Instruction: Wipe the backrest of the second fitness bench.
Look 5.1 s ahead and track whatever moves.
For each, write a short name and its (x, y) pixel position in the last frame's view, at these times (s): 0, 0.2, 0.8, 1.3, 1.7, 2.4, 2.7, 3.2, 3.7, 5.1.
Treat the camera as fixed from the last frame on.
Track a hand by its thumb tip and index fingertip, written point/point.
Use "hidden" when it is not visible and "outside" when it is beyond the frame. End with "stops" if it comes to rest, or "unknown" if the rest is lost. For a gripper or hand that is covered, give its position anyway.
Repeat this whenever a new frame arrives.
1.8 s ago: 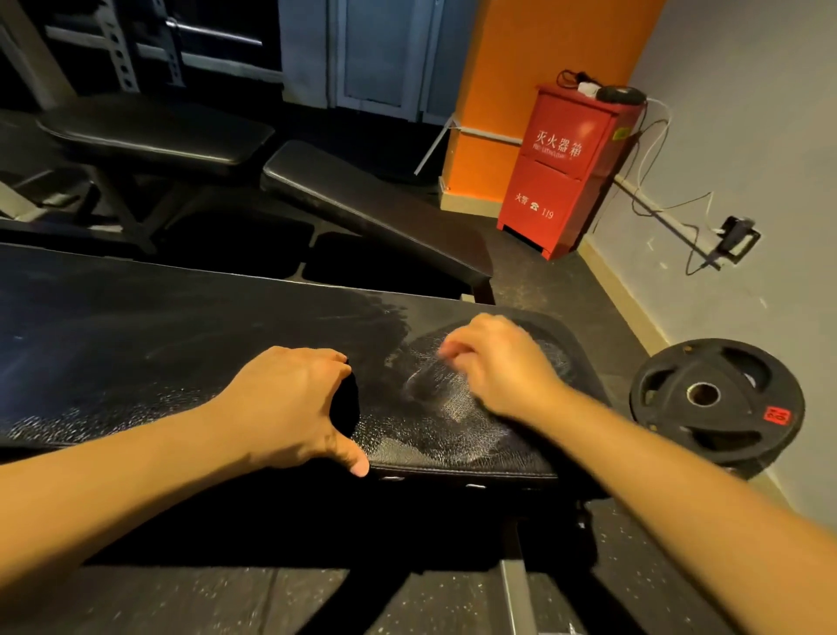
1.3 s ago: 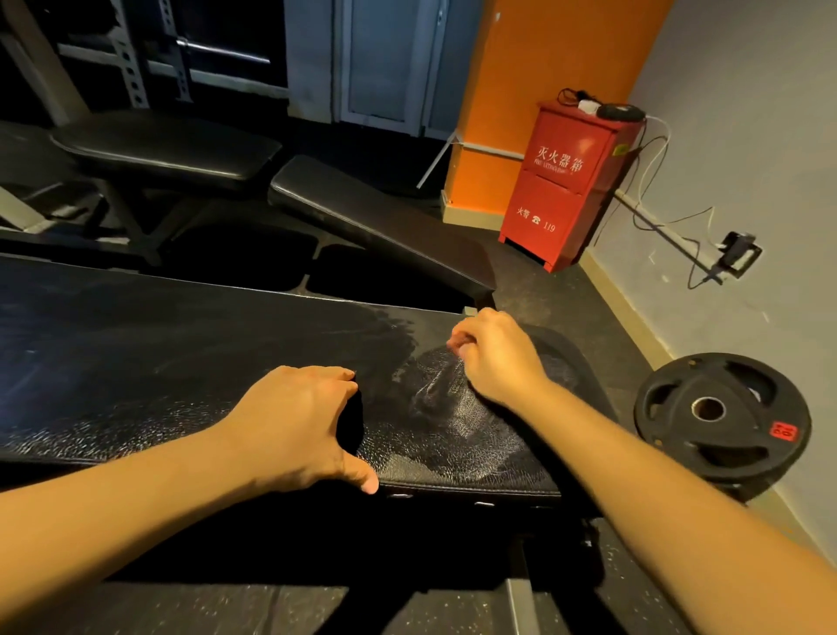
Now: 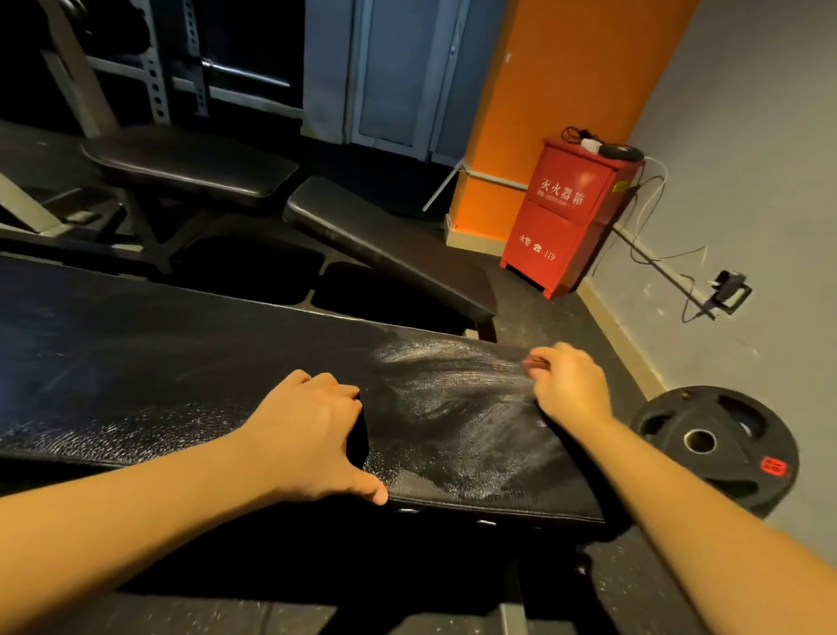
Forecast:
reddish-brown cleaning cloth: (534, 364) (518, 401) (517, 437) (562, 375) (448, 407) (586, 438) (561, 430) (514, 402) (438, 363) (349, 326)
left hand: (389, 495)/(356, 418) (394, 495)/(364, 419) (421, 496)/(411, 415) (425, 495)/(411, 418) (427, 500)/(401, 432) (419, 502)/(397, 445) (427, 498)/(407, 419) (339, 493)/(336, 440) (257, 486)/(264, 438) (261, 481)/(265, 397)
right hand: (537, 369)/(530, 363) (527, 412)/(510, 408) (530, 443)/(511, 439) (570, 379)/(558, 383) (463, 411)/(446, 412) (594, 447)/(580, 440) (573, 433)/(560, 428) (518, 401)/(516, 395) (445, 365)/(442, 360) (355, 334)/(357, 331)

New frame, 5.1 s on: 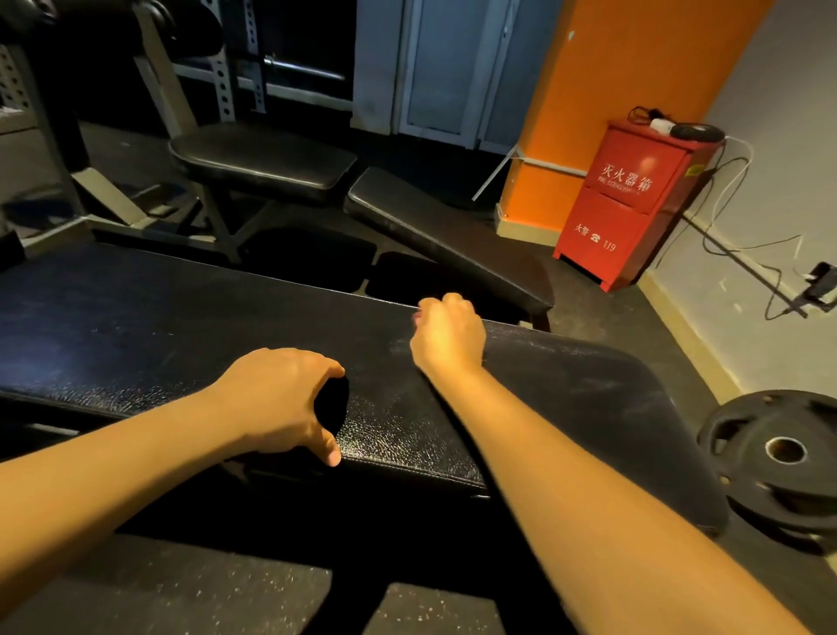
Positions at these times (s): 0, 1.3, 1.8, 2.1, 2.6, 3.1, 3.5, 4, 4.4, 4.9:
reddish-brown cleaning cloth: (418, 316) (526, 346) (549, 385) (442, 426) (383, 424) (352, 388) (336, 378) (283, 330) (405, 335) (480, 361)
left hand: (347, 459)/(345, 381) (350, 461)/(345, 374) (349, 454)/(333, 396) (380, 441)/(390, 362) (374, 396)/(355, 385) (339, 350)/(294, 355) (316, 401)/(333, 365) (321, 344)/(319, 348) (412, 359)/(423, 362) (474, 375)/(490, 379)
right hand: (424, 323)/(425, 321) (530, 351)/(525, 350) (546, 389)/(557, 377) (433, 391)/(436, 389) (397, 368)/(394, 378) (391, 370)/(383, 371) (430, 397)/(418, 396) (455, 407)/(451, 406) (508, 433)/(513, 390) (535, 450)/(535, 400)

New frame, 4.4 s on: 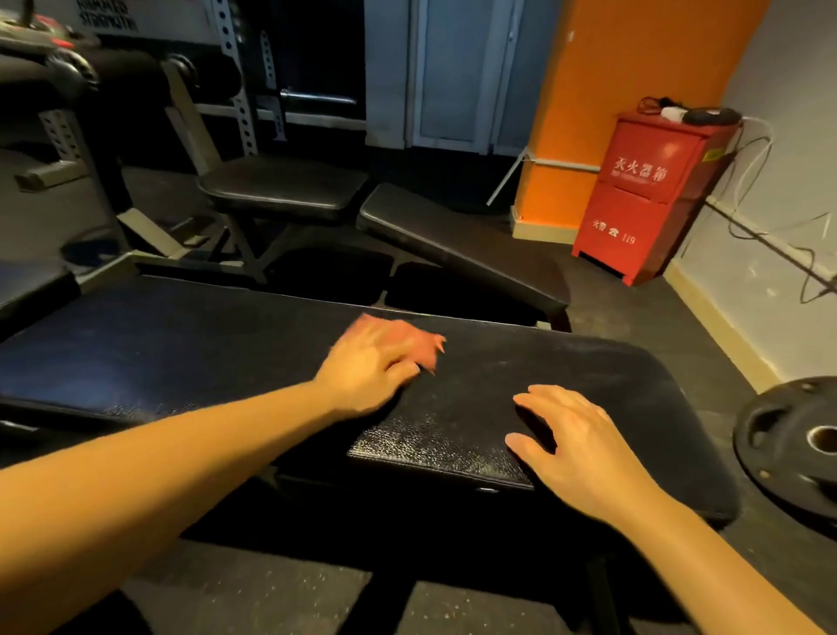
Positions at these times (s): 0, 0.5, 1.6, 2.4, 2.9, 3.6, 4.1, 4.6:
reddish-brown cleaning cloth: (408, 340) (481, 361) (532, 328) (640, 399) (648, 379) (630, 341) (727, 491) (689, 440)
left hand: (416, 363)/(428, 366) (474, 375)/(492, 379) (554, 340)/(533, 332) (627, 409)/(637, 395) (635, 383)/(644, 381) (632, 344)/(638, 340) (721, 505)/(735, 507) (705, 455)/(743, 489)
right hand: (507, 428)/(513, 387) (535, 443)/(536, 396) (637, 432)/(670, 388) (735, 452)/(701, 413) (714, 461)/(700, 435) (718, 463)/(714, 434) (755, 445)/(735, 428) (737, 470)/(717, 449)

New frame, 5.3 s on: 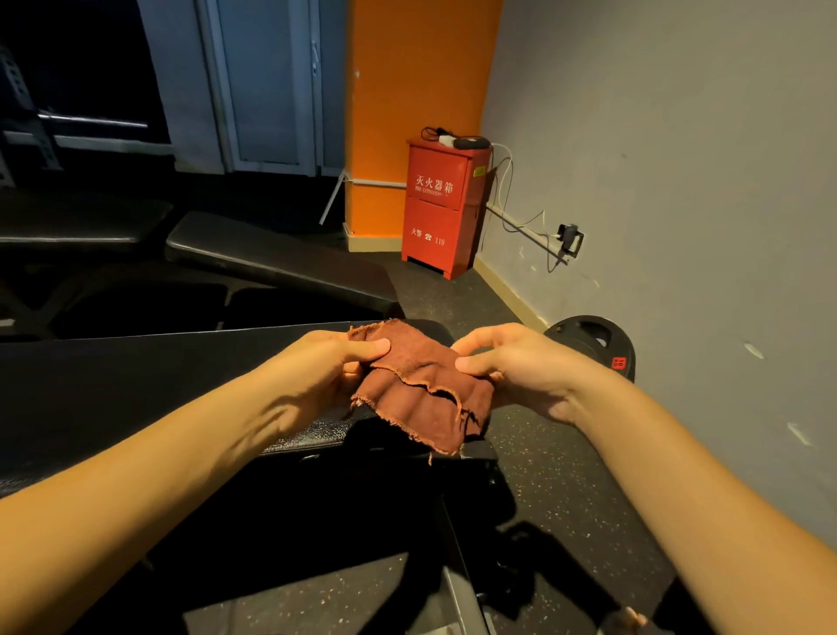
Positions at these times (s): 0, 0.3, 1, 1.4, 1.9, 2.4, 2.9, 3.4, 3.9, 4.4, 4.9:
reddish-brown cleaning cloth: (421, 385) (460, 367) (445, 375) (447, 407) (455, 384) (470, 419) (484, 463) (486, 485) (490, 485) (464, 440) (431, 447)
left hand: (387, 350)/(386, 356) (457, 349)/(436, 342) (416, 328)/(422, 348) (382, 373)/(377, 390) (459, 433)/(443, 406) (476, 452)/(479, 445) (495, 440)/(472, 468) (465, 450)/(463, 470) (376, 409)/(360, 422) (388, 429)/(411, 420) (385, 430)/(349, 422)
right hand: (459, 368)/(447, 366) (461, 331)/(456, 323) (470, 339)/(454, 346) (446, 350)/(438, 375) (468, 381)/(424, 379) (474, 392)/(451, 413) (443, 407)/(450, 439) (440, 419)/(467, 444) (467, 416)/(455, 437) (483, 350)/(444, 367) (466, 373)/(474, 397)

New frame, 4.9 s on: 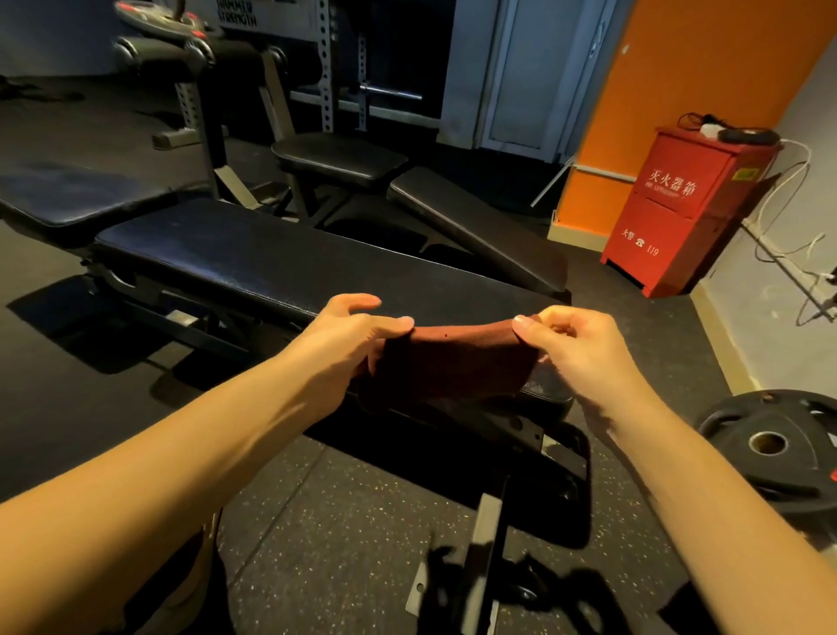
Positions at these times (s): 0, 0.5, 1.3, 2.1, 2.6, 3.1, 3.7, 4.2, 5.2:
reddish-brown cleaning cloth: (451, 361) (451, 380) (392, 414) (353, 428) (302, 319) (280, 339) (305, 335) (290, 332) (400, 376)
left hand: (416, 324)/(400, 312) (419, 352)/(394, 369) (370, 354)/(372, 370) (351, 422)/(348, 420) (310, 331)/(311, 329) (265, 340)/(272, 341) (293, 331)/(303, 321) (280, 330)/(288, 326) (390, 363)/(391, 357)
right hand: (512, 314)/(510, 339) (468, 351)/(483, 333) (398, 400)/(393, 361) (343, 397)/(384, 361) (308, 304)/(307, 311) (368, 329)/(372, 308) (374, 345)/(372, 315) (379, 348)/(375, 319) (458, 351)/(451, 337)

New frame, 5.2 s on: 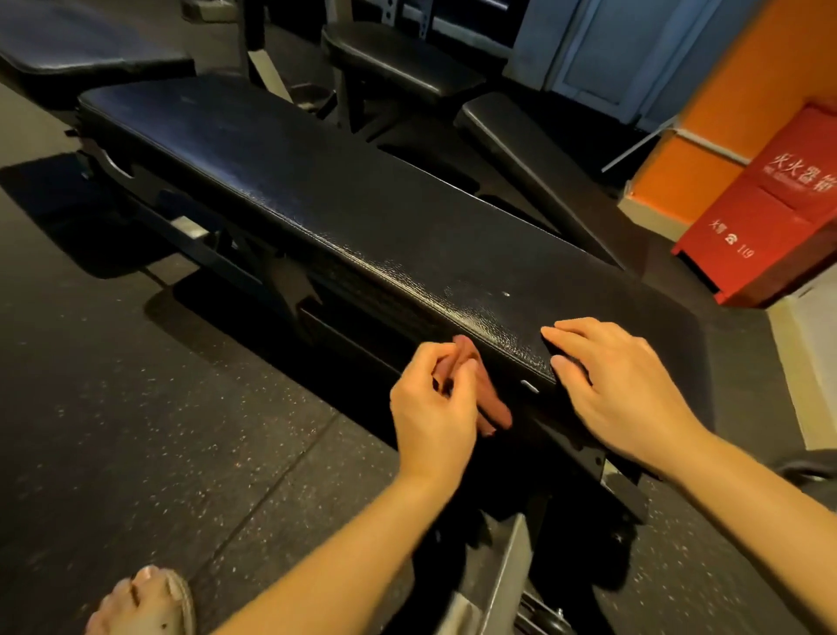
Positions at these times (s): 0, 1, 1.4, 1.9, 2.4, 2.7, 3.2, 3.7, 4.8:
reddish-brown cleaning cloth: (476, 382) (485, 384) (472, 389) (572, 439) (641, 469) (629, 464) (610, 463) (458, 373) (626, 452)
left hand: (462, 358)/(470, 353) (468, 372)/(474, 366) (456, 376)/(458, 368) (553, 418)/(552, 416) (624, 444)/(617, 447) (618, 436)/(613, 437) (588, 443)/(580, 441) (475, 372)/(451, 376) (643, 456)/(633, 446)
right hand: (558, 358)/(545, 332) (624, 404)/(595, 366) (639, 408)/(608, 371) (649, 415)/(623, 379) (650, 417)/(624, 378) (671, 429)/(643, 387) (690, 436)/(662, 395) (673, 413)/(650, 384) (693, 419)/(652, 387)

